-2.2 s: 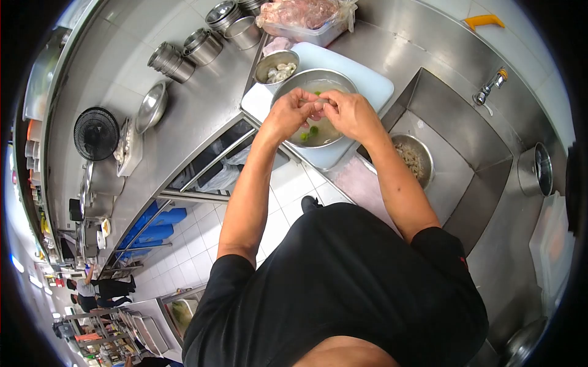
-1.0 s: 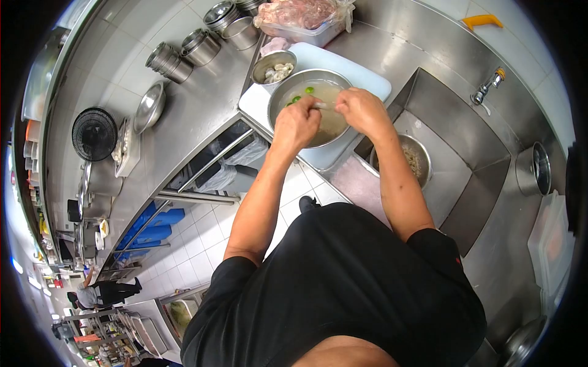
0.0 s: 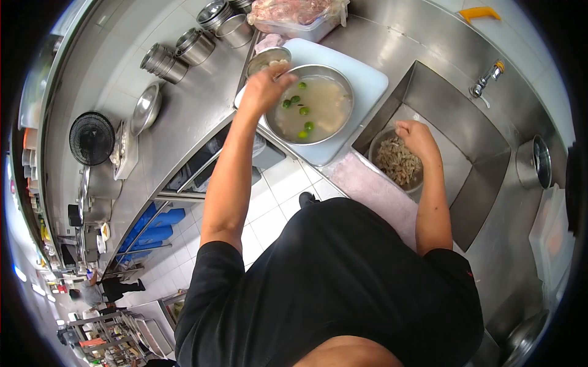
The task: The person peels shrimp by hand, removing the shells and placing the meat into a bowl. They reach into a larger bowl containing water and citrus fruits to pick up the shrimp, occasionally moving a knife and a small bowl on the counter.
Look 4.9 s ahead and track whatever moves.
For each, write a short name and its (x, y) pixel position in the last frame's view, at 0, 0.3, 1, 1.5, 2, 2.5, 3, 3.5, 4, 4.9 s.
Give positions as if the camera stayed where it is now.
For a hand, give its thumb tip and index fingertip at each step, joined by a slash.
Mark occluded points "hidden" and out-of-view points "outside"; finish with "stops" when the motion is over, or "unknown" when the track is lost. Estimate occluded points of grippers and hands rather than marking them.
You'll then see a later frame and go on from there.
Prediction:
raw shrimp: hidden hidden hidden hidden hidden hidden (319, 103) (317, 94) (307, 104) (273, 50)
left hand: (294, 82)/(287, 65) (319, 123)/(321, 113) (309, 98)/(298, 84) (315, 89)/(317, 92) (318, 116)/(315, 115) (310, 112)/(308, 107) (312, 111)/(312, 105) (311, 108)/(305, 85) (291, 102)/(293, 104) (269, 52)/(272, 50)
right hand: (398, 129)/(398, 124) (389, 115)/(389, 105) (323, 98)/(322, 92) (333, 102)/(328, 97) (376, 110)/(371, 98) (311, 105)/(307, 97) (324, 98)/(315, 95) (314, 89)/(316, 82) (306, 93)/(310, 96) (343, 79)/(345, 76)

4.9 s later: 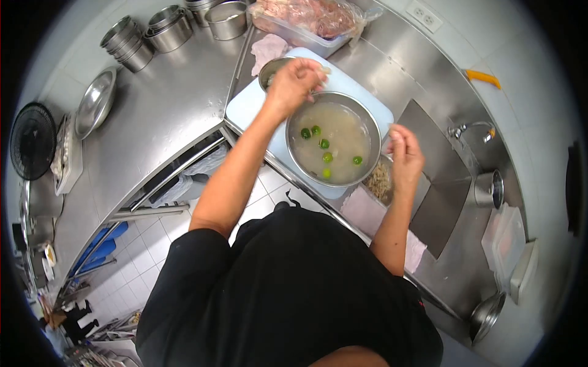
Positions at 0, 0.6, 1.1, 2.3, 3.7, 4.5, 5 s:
raw shrimp: hidden hidden (341, 144) (346, 122) hidden hidden hidden
raw shrimp: hidden hidden hidden hidden hidden (370, 154) (364, 142)
left hand: (320, 73)/(319, 70) (317, 137)/(325, 131) (329, 139)/(335, 132) (345, 106)/(344, 102) (350, 156)/(342, 148) (368, 156)/(366, 152) (365, 154)/(354, 139)
right hand: (395, 132)/(392, 127) (355, 155)/(356, 141) (345, 152)/(348, 136) (351, 137)/(361, 127) (408, 170)/(407, 159) (378, 150)/(367, 143) (369, 147)/(370, 140)

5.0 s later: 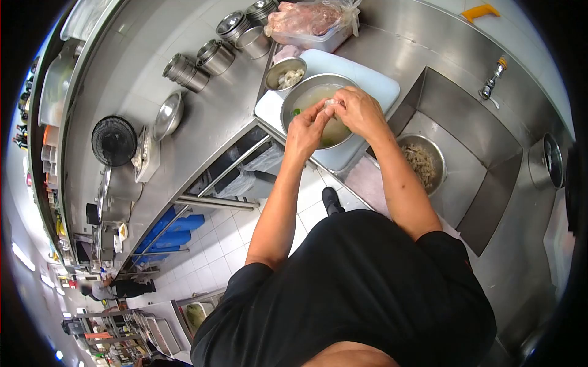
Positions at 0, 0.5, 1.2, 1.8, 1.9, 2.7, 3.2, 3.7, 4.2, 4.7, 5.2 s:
raw shrimp: (330, 103) (323, 99) (301, 66) hidden hidden hidden hidden hidden hidden hidden hidden
left hand: (329, 112)/(325, 103) (315, 98)/(322, 100) (301, 67)/(300, 61) (312, 118)/(317, 109) (312, 117)/(316, 109) (314, 132)/(317, 126) (320, 110)/(314, 112) (316, 111)/(310, 105) (314, 109)/(304, 109) (318, 123)/(314, 123) (336, 133)/(330, 131)
right hand: (333, 105)/(338, 101) (329, 113)/(335, 111) (396, 124)/(397, 125) (356, 116)/(353, 114) (351, 125)/(347, 124) (333, 131)/(329, 130) (330, 109)/(326, 106) (335, 112)/(331, 107) (335, 111)/(334, 111) (335, 133)/(336, 128) (336, 99)/(335, 94)

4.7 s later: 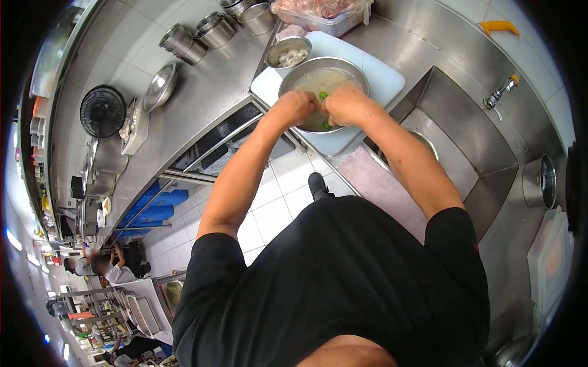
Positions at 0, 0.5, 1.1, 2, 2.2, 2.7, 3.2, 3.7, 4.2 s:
raw shrimp: hidden hidden hidden hidden hidden hidden hidden (345, 106) (341, 86)
handful of small green citrus fruits: hidden hidden hidden (308, 93) (307, 90) (361, 76) hidden hidden hidden
handful of small green citrus fruits: hidden hidden hidden hidden (335, 103) (396, 79) (413, 155) stops
left hand: (317, 106)/(313, 106) (335, 118)/(328, 116) (308, 107)/(306, 107) (308, 97)/(304, 91) (305, 92)/(304, 90) (360, 78)/(357, 74) (404, 94)/(404, 86) (337, 105)/(336, 99) (334, 88)/(335, 82)
right hand: (334, 118)/(336, 113) (340, 84)/(339, 78) (329, 102)/(320, 97) (337, 104)/(334, 103) (340, 103)/(330, 100) (385, 78)/(377, 68) (435, 127)/(432, 117) (373, 82)/(369, 79) (351, 96)/(352, 81)

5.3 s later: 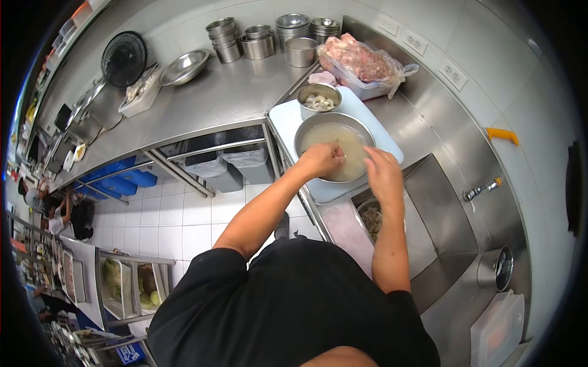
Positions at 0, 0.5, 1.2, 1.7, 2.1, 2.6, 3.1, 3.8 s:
raw shrimp: hidden (339, 154) (346, 146) (340, 146) (369, 144) (370, 136) hidden hidden
left hand: (341, 158)/(339, 156) (339, 151)/(338, 151) (344, 146)/(345, 134) (341, 132)/(343, 136) (353, 125)/(354, 128) (368, 135)/(368, 129) (338, 132)/(341, 129) (350, 147)/(350, 144)
right hand: (368, 160)/(367, 148) (346, 156)/(345, 147) (349, 145)/(349, 143) (343, 147)/(346, 152) (366, 155)/(370, 157) (377, 164)/(379, 166) (394, 212)/(398, 206) (356, 140)/(356, 137)

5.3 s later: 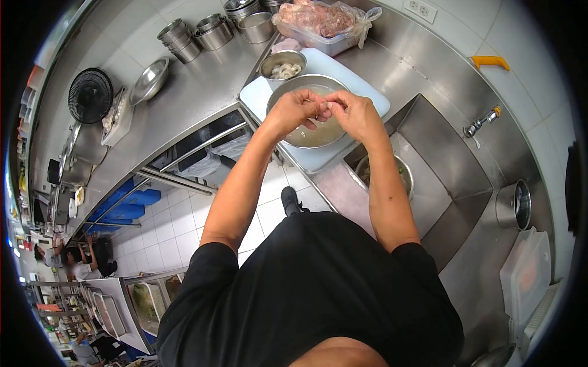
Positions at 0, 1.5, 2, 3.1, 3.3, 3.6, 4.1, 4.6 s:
left hand: (326, 106)/(323, 106) (320, 88)/(325, 94) (305, 71)/(307, 63) (326, 98)/(326, 93) (326, 92)/(331, 97) (315, 100)/(315, 98) (326, 107)/(323, 108) (314, 97)/(318, 95)
right hand: (334, 105)/(330, 99) (329, 108)/(331, 107) (391, 155)/(393, 154) (333, 107)/(334, 97) (337, 110)/(337, 105) (380, 132)/(380, 129) (360, 114)/(359, 100) (335, 99)/(324, 94)

